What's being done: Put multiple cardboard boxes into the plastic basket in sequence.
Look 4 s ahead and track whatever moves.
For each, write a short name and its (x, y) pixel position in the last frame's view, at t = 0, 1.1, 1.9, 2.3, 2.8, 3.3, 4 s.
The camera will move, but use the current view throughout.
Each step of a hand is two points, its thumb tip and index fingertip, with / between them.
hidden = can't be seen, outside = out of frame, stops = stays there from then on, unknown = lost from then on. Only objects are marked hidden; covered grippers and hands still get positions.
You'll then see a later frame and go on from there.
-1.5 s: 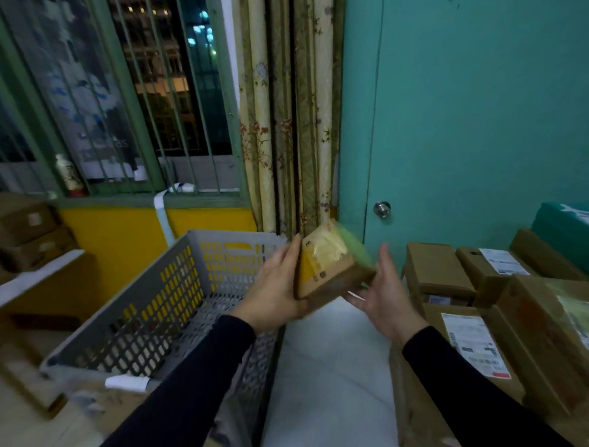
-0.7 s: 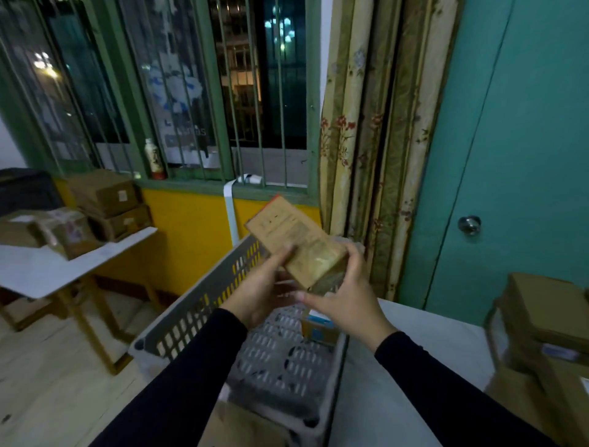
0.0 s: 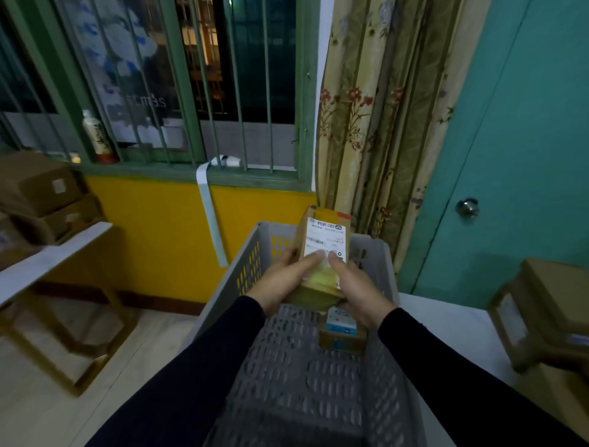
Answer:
small cardboard box with yellowish tape: (321, 258) (306, 307) (308, 319) stops
brown cardboard box with red-cornered white label: outside outside outside outside outside outside (562, 366)
left hand: (321, 250)/(313, 247) (297, 310)/(302, 308) (305, 262)/(299, 259) (407, 227)/(404, 234) outside/(573, 342) outside outside/(525, 314)
right hand: (329, 251)/(323, 255) (315, 322)/(336, 314) (321, 271)/(331, 268) (449, 264)/(463, 260) outside outside outside

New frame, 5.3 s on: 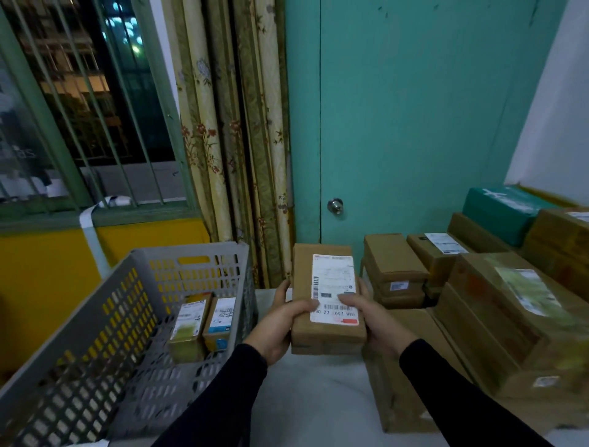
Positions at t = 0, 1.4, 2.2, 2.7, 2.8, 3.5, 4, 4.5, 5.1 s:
brown cardboard box with red-cornered white label: (327, 298) (322, 318) (324, 307) (322, 300) (322, 301) (318, 302) (323, 303) (324, 304) (313, 305)
left hand: (320, 307)/(299, 282) (295, 263)/(299, 275) (320, 296)/(301, 274) (318, 296)/(299, 271) (317, 297)/(299, 271) (306, 295)/(296, 282) (316, 290)/(292, 272) (316, 293)/(293, 273) (325, 290)/(290, 288)
right hand: (331, 302)/(339, 274) (349, 280)/(331, 290) (326, 299)/(340, 273) (325, 296)/(339, 270) (324, 296)/(337, 270) (346, 277)/(326, 274) (328, 295)/(337, 269) (329, 294)/(344, 268) (336, 280)/(343, 264)

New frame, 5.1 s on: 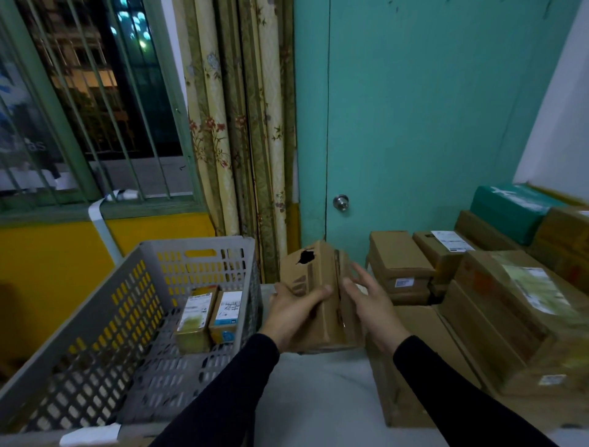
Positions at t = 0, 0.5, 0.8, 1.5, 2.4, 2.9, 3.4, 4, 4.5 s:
brown cardboard box with red-cornered white label: (320, 298) (334, 303) (334, 304) (334, 300) (334, 307) (330, 302) (331, 301) (322, 286) (323, 282)
left hand: (332, 284)/(296, 282) (333, 292)/(324, 288) (330, 294)/(311, 286) (306, 274)/(327, 303) (308, 266)/(315, 278) (326, 292)/(308, 293) (325, 290)/(305, 289) (308, 275)/(297, 278) (289, 260)/(287, 259)
right hand: (343, 274)/(349, 259) (334, 288)/(332, 285) (333, 291)/(333, 282) (335, 306)/(355, 254) (364, 276)/(338, 282) (331, 294)/(335, 291) (332, 291)/(339, 287) (357, 263)/(337, 273) (334, 277)/(325, 276)

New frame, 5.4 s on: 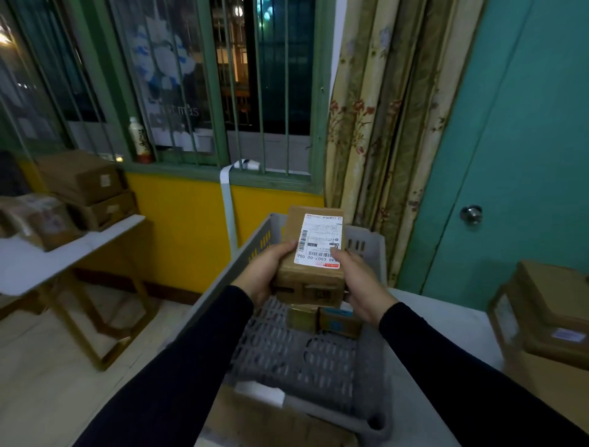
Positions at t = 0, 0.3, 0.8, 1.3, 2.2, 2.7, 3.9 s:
brown cardboard box with red-cornered white label: (313, 254) (294, 254) (284, 264) (282, 268) (305, 329) (321, 350) (335, 351)
left hand: (296, 242)/(305, 249) (281, 255)/(281, 251) (266, 267)/(261, 259) (262, 272)/(259, 265) (295, 323)/(295, 328) (312, 351)/(308, 347) (429, 258)/(420, 265)
right hand: (329, 249)/(325, 249) (306, 252)/(308, 252) (290, 275)/(285, 281) (289, 278)/(286, 284) (312, 331)/(307, 334) (331, 333)/(329, 342) (500, 304)/(496, 311)

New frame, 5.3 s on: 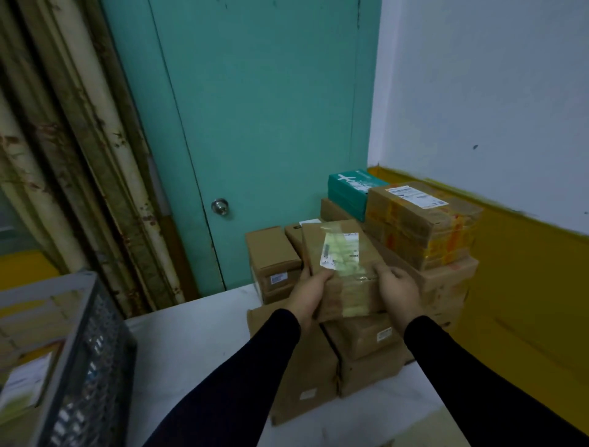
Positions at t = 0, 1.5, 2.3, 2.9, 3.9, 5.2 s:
larger taped cardboard box with red print: (342, 267) (167, 277) (185, 308) (184, 327) (164, 318) (154, 305)
left hand: (330, 271)/(323, 265) (167, 299)/(147, 282) (165, 300)/(156, 294) (172, 284)/(160, 280) (161, 295)/(144, 288) (155, 307)/(148, 290)
right hand: (376, 262)/(372, 271) (201, 289)/(211, 266) (211, 265)/(235, 261) (210, 275)/(239, 257) (190, 299)/(207, 275) (187, 293)/(199, 270)

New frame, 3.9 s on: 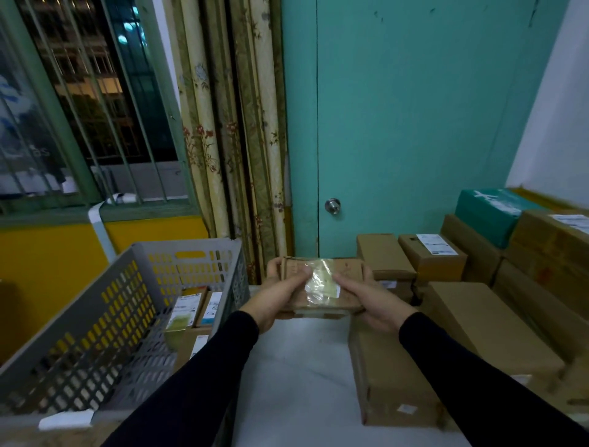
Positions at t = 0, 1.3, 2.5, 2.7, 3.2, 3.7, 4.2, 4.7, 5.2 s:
larger taped cardboard box with red print: (321, 286) (316, 274) (304, 295) (317, 304) (320, 312) (319, 299) (317, 285) (312, 285) (308, 279)
left hand: (310, 268)/(292, 260) (302, 277)/(293, 262) (291, 250)/(273, 248) (303, 256)/(289, 255) (308, 264)/(292, 254) (309, 268)/(294, 256) (308, 274)/(287, 257) (305, 277)/(282, 255) (289, 279)/(291, 275)
right hand: (330, 278)/(341, 262) (332, 272)/(336, 256) (323, 289)/(333, 268) (328, 252)/(345, 251) (331, 266)/(351, 256) (345, 264)/(338, 258) (320, 285)/(334, 258) (318, 288)/(330, 263) (345, 253)/(339, 244)

